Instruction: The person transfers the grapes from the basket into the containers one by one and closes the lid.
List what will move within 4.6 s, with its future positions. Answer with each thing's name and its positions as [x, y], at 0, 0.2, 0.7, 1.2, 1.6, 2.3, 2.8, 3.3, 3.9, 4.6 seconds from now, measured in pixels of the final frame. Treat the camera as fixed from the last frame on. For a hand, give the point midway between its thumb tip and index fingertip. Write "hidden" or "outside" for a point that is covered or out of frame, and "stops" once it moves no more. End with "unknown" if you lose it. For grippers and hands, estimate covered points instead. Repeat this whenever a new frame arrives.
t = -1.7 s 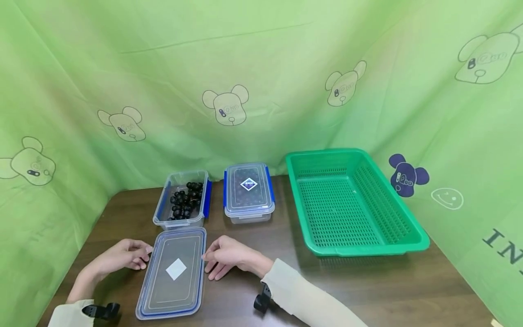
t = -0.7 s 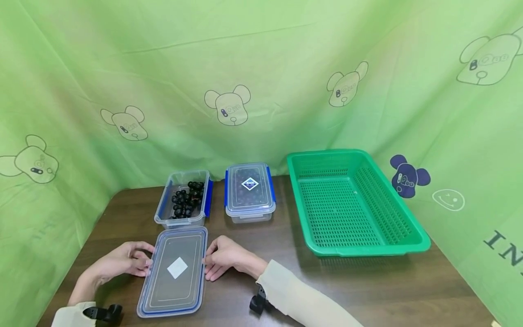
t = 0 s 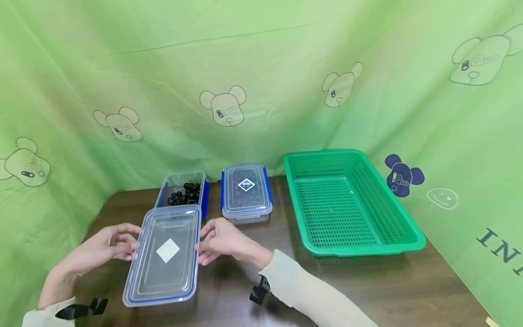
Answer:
clear plastic lid with blue seal and diamond sticker: [166, 253] [165, 230] [170, 194] [178, 191] [175, 190] [164, 168] [161, 179] [170, 188] [174, 192] [178, 192]
left hand: [154, 239] [152, 218] [163, 186] [173, 183] [171, 186] [156, 175] [156, 181] [167, 187] [172, 193] [176, 193]
right hand: [211, 243] [209, 223] [210, 189] [217, 187] [213, 185] [205, 167] [205, 171] [205, 182] [207, 186] [210, 187]

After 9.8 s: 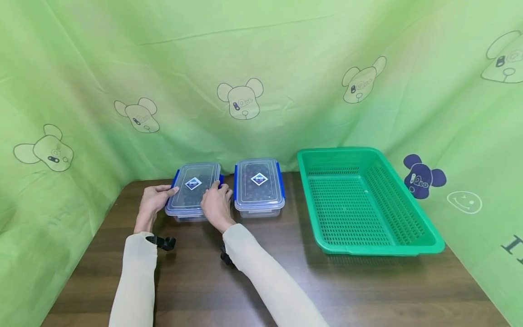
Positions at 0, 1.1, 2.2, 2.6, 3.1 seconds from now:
left hand: [188, 188] [189, 188] [188, 188] [188, 189] [174, 172]
right hand: [226, 184] [227, 188] [227, 185] [227, 186] [213, 152]

